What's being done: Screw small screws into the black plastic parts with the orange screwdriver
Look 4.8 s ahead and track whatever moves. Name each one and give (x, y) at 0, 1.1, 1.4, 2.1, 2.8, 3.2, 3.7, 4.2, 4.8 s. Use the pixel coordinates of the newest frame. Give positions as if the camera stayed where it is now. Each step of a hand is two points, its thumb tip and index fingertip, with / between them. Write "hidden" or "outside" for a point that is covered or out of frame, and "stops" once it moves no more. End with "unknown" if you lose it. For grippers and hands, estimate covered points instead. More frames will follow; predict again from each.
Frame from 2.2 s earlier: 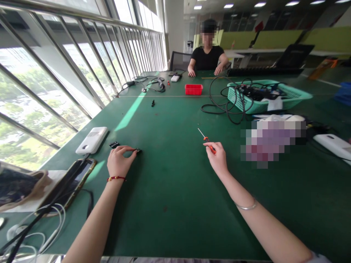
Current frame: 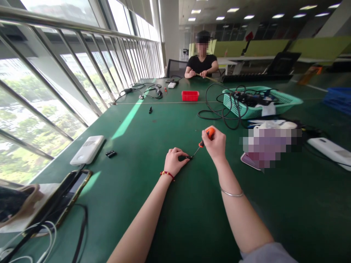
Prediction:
orange and black screwdriver: (204, 141) (202, 141) (201, 141) (199, 142) (200, 144) (200, 145) (201, 146) (201, 145) (197, 144)
right hand: (203, 131)/(206, 138) (200, 132)/(204, 139) (197, 131)/(202, 139) (196, 138)/(198, 135) (195, 137)/(198, 140) (194, 136)/(198, 139) (197, 136)/(198, 141) (197, 135)/(199, 139) (195, 142)/(197, 138)

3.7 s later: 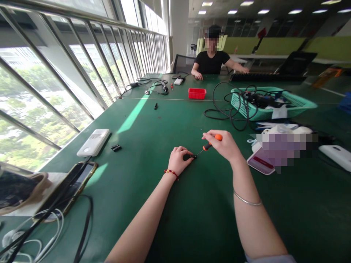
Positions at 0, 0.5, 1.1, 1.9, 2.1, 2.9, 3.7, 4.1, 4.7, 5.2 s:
orange and black screwdriver: (208, 145) (208, 145) (204, 143) (205, 143) (204, 141) (204, 142) (202, 142) (199, 142) stops
right hand: (205, 136)/(204, 141) (204, 135)/(206, 138) (202, 141)/(204, 137) (202, 137)/(206, 139) (200, 138)/(205, 139) (201, 137)/(205, 139) (200, 135)/(203, 139) (197, 137)/(200, 141) (194, 136)/(200, 142) (193, 137)/(199, 140)

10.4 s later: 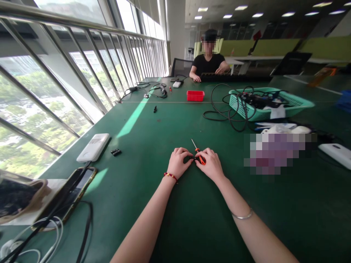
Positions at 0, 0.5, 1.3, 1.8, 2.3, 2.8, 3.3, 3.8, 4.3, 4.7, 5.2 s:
orange and black screwdriver: (198, 153) (197, 153) (196, 153) (196, 154) (195, 154) (195, 154) (195, 154) (195, 154) (196, 154) (210, 148) (210, 147)
small black plastic part: (192, 158) (193, 158) (192, 159) (192, 159) (192, 159) (192, 159) (192, 159) (192, 159) (193, 159) (193, 162) (173, 157)
left hand: (192, 159)/(193, 157) (192, 160)/(193, 158) (192, 159)/(193, 158) (192, 159)/(193, 159) (193, 159)/(193, 158) (192, 160)/(193, 159) (192, 161)/(192, 160) (192, 160)/(192, 159) (192, 160)/(192, 159) (193, 163)/(194, 162) (173, 160)/(174, 160)
right hand: (197, 160)/(196, 158) (197, 160)/(196, 159) (197, 160)/(195, 158) (196, 161)/(195, 159) (196, 159)/(194, 158) (196, 159)/(194, 158) (196, 161)/(194, 159) (196, 161)/(195, 159) (198, 163)/(195, 159) (210, 155)/(208, 153) (211, 153)/(209, 151)

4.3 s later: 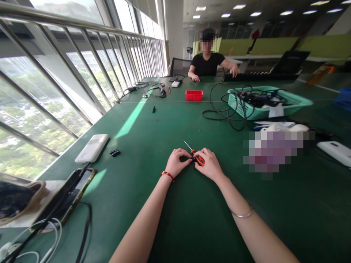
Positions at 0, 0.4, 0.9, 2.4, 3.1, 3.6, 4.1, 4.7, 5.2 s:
orange and black screwdriver: (195, 153) (209, 147) (209, 147) (208, 149) (210, 148) (211, 148) (216, 156) (210, 157) (204, 154)
small black plastic part: (192, 159) (192, 161) (172, 157) (137, 159) (154, 158) (189, 159) stops
left hand: (191, 160)/(191, 158) (193, 163)/(193, 161) (172, 160)/(173, 159) (138, 159)/(137, 158) (155, 160)/(154, 159) (189, 161)/(189, 159) stops
right hand: (197, 162)/(195, 158) (209, 154)/(207, 152) (210, 153)/(208, 151) (208, 154)/(207, 152) (205, 156)/(208, 148) (210, 151)/(211, 148) (218, 149)/(220, 154) (210, 151)/(214, 155) (204, 146)/(209, 151)

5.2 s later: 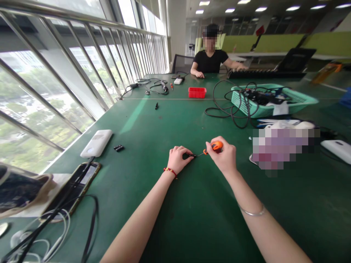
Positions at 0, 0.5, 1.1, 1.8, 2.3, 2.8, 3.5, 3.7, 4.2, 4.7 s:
orange and black screwdriver: (208, 150) (207, 142) stops
right hand: (208, 142)/(213, 147) (205, 132)/(209, 138) (204, 133)/(207, 140) (205, 134)/(208, 139) (203, 133)/(208, 140) (203, 137)/(206, 138) (203, 135)/(207, 136) (201, 137)/(206, 136) (202, 135)/(207, 136) (202, 134)/(205, 138)

